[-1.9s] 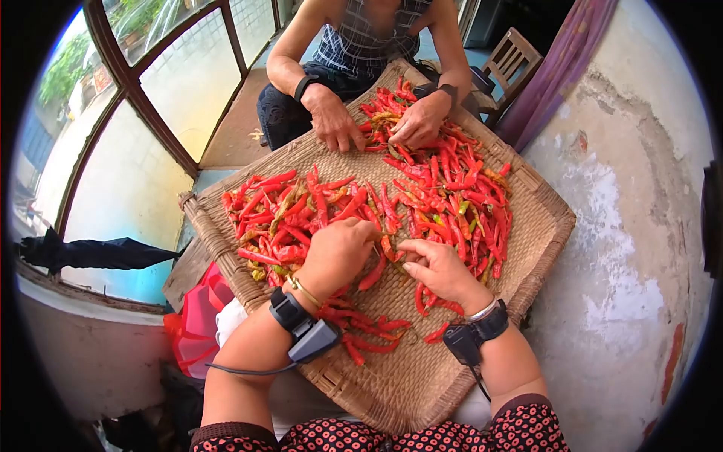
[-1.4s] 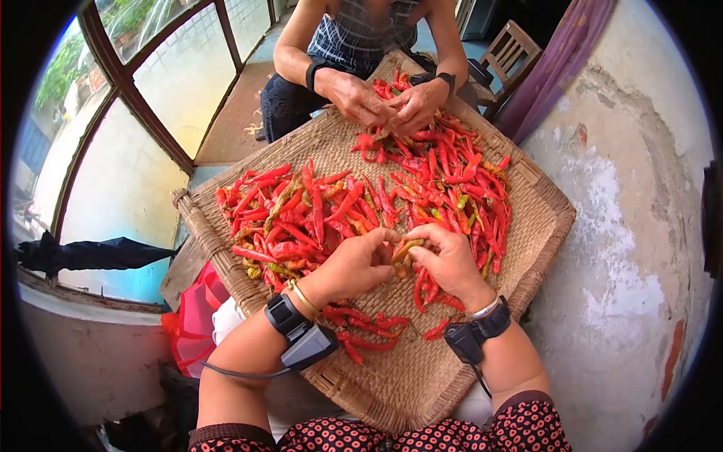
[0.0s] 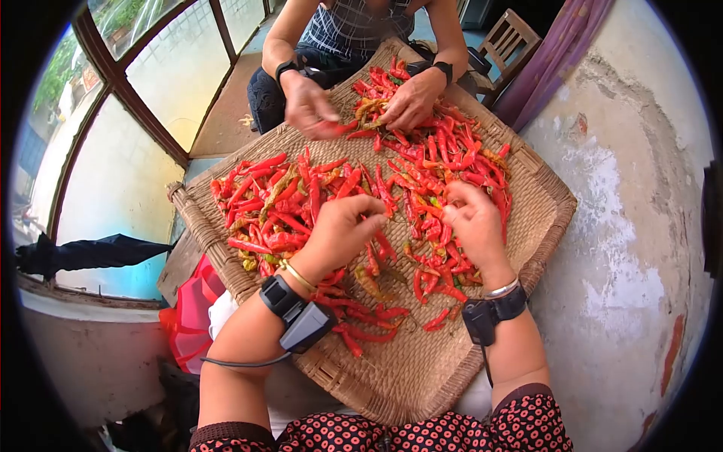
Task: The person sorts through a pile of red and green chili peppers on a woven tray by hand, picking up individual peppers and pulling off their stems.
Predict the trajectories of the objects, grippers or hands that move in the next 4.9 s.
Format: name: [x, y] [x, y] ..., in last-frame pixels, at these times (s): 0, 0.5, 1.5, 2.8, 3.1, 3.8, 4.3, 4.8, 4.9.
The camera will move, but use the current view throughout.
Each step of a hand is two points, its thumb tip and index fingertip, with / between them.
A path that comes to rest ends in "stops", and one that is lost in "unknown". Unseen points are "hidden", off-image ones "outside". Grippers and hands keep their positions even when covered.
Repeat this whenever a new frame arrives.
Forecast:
yellow-green chili pepper: [367, 282] [367, 282] [423, 278] [300, 227] stops
red chili pepper: [435, 211] [406, 237] hidden hidden hidden hidden hidden hidden hidden
orange chili pepper: hidden hidden hidden hidden hidden [392, 272] [366, 230] stops
left hand: [384, 225]/[384, 213] [399, 230]/[402, 222] [400, 307]/[397, 298] [380, 261]/[383, 255] [378, 258]/[378, 251] [375, 272]/[376, 262] [377, 201]/[381, 183] [381, 278]/[369, 269] [383, 279]/[371, 270]
right hand: [446, 209]/[450, 184] [408, 245]/[397, 236] [449, 198]/[446, 190] [400, 276]/[405, 262] [436, 246]/[441, 243] [423, 263]/[421, 257] [405, 271]/[406, 264] [438, 203]/[433, 188] [419, 219]/[414, 208]

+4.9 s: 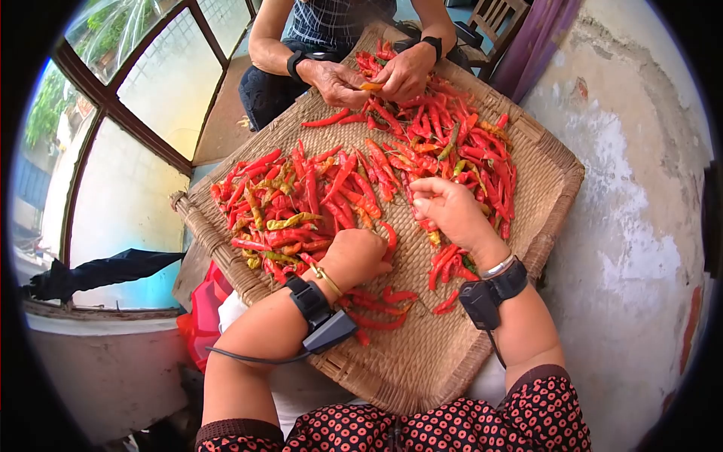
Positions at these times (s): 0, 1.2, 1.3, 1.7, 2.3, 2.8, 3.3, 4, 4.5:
small red chili pepper: hidden hidden hidden hidden [362, 302] [396, 257] hidden hidden hidden
left hand: [387, 265]/[374, 256] [390, 316]/[390, 311] [386, 302]/[387, 297] [359, 304]/[360, 288] [353, 319]/[348, 313] [385, 256]/[380, 248] [370, 261]/[360, 249] [366, 273]/[363, 262] [304, 205]/[288, 178]
right hand: [415, 200]/[410, 189] [431, 275]/[428, 267] [440, 271]/[437, 265] [473, 252]/[472, 249] [430, 255]/[431, 238] [397, 263]/[391, 255] [412, 219]/[418, 209] [408, 187]/[411, 157] [363, 215]/[356, 201]

